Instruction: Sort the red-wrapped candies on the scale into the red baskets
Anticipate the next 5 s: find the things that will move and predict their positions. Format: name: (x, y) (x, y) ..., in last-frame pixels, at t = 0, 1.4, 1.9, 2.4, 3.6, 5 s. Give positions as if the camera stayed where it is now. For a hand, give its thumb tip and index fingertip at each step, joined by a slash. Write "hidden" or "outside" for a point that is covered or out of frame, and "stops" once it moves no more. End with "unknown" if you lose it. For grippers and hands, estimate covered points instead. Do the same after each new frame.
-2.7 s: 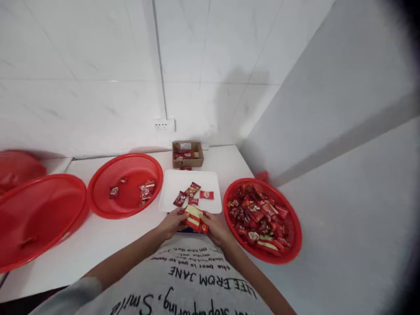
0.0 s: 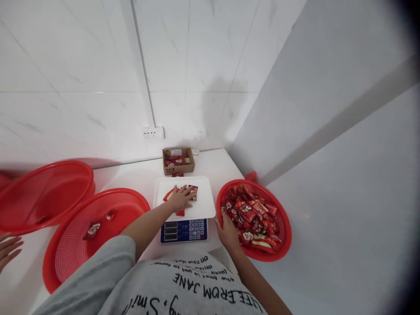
red plastic mesh basket: (43, 196) (77, 186) (126, 179) stops
red and pale yellow candy packet: (171, 194) (171, 195) (171, 195) (172, 194) (146, 184) hidden
small bright red candy packet: (180, 212) (171, 207) (171, 207) (171, 207) (171, 207) hidden
left hand: (192, 205)/(196, 195) (112, 195)/(114, 185) (143, 199)/(147, 190) (179, 215)/(179, 195) (149, 180)/(147, 177) unknown

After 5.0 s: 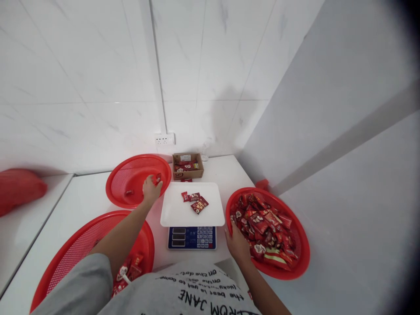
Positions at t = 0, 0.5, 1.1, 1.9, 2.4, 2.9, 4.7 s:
bunch of dark red candy packets: (197, 202) (201, 203) (198, 208) (149, 185) stops
right hand: (227, 229)/(231, 220) (228, 229)/(231, 221) (228, 229)/(232, 219) (229, 224)/(232, 220) (232, 223)/(231, 223) (234, 225)/(234, 218) (247, 209)/(244, 207)

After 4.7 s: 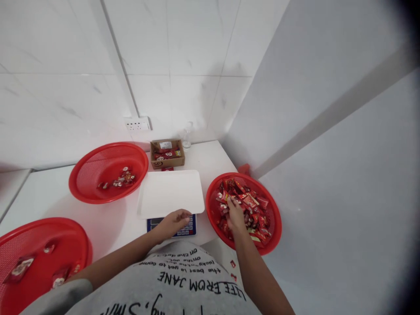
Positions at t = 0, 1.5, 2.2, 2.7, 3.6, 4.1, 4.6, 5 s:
round pink and red snack cup: hidden hidden hidden hidden (217, 204) (184, 210) (168, 204) (156, 208)
left hand: (190, 219)/(192, 216) (164, 201)/(163, 200) (169, 207)/(168, 206) (169, 209)/(168, 208) (191, 213)/(191, 210) (187, 210)/(186, 205) (169, 198)/(170, 199) (155, 202)/(157, 204)
right hand: (225, 196)/(223, 194) (212, 213)/(208, 211) (216, 213)/(214, 203) (218, 212)/(213, 203) (219, 198)/(221, 193) (191, 202)/(194, 198) (186, 203)/(187, 198) (185, 206)/(187, 195)

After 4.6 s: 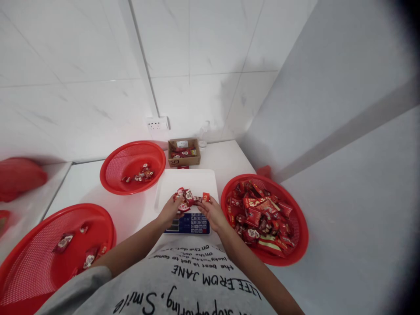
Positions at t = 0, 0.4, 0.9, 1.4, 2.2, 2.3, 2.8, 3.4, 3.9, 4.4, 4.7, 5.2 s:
round pink and red snack cup: (183, 200) (172, 203) (192, 222) (202, 219) (221, 215) (221, 216) (220, 218) (220, 218) (210, 227) (212, 235) (215, 238) (221, 223)
left hand: (185, 194)/(185, 196) (172, 197)/(173, 199) (192, 214)/(194, 215) (196, 217)/(195, 207) (202, 203)/(199, 189) (200, 202)/(199, 190) (207, 211)/(211, 200) (194, 203)/(195, 191) (208, 225)/(209, 225) (210, 227)/(207, 235) (215, 237)/(212, 242) (197, 225)/(193, 232)
right hand: (201, 201)/(202, 196) (200, 203)/(202, 193) (192, 219)/(189, 213) (205, 216)/(204, 213) (223, 213)/(223, 210) (224, 213)/(224, 211) (222, 215)/(222, 211) (222, 216)/(222, 213) (211, 224)/(206, 223) (211, 231)/(210, 239) (216, 232)/(213, 241) (224, 220)/(220, 223)

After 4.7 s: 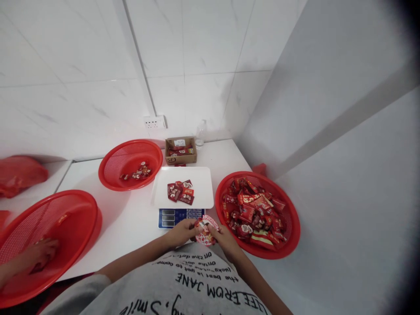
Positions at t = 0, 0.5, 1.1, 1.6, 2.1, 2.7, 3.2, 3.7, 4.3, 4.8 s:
red plastic mesh basket: (131, 165) (131, 165) (131, 165) (131, 165) (131, 165) (131, 165) (119, 183) (102, 214) stops
bunch of dark red candy packets: (141, 171) (141, 171) (141, 171) (141, 171) (141, 171) (141, 171) (141, 171) (141, 171) (118, 219) (111, 229)
round pink and red snack cup: (206, 230) (213, 217) (232, 211) stops
left hand: (206, 229)/(205, 235) (190, 218)/(186, 226) (159, 213)/(159, 217) (108, 208)/(104, 198) unknown
right hand: (208, 224)/(206, 235) (216, 214)/(213, 217) (219, 222)/(224, 214) (222, 223)/(225, 217) stops

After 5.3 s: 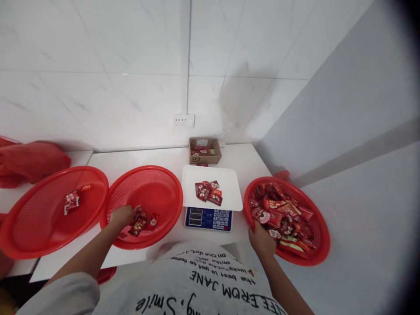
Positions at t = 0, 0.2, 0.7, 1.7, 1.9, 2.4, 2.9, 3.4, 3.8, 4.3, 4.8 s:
bunch of dark red candy packets: (139, 221) (140, 224) (132, 217) (135, 219) stops
bunch of small red candy packets: (209, 193) (209, 193) (209, 193) (210, 188) (210, 188) (208, 189) (209, 190) (203, 200) (194, 199) (161, 192) (165, 191)
right hand: (252, 226)/(253, 221) (252, 226)/(253, 220) (250, 225)/(252, 220) (218, 199)/(216, 191) (217, 198)/(215, 193) (209, 194)/(209, 192) (213, 191)/(214, 190) (205, 204)/(202, 190) (202, 208)/(198, 193) (247, 210)/(245, 202) (252, 212)/(253, 204)

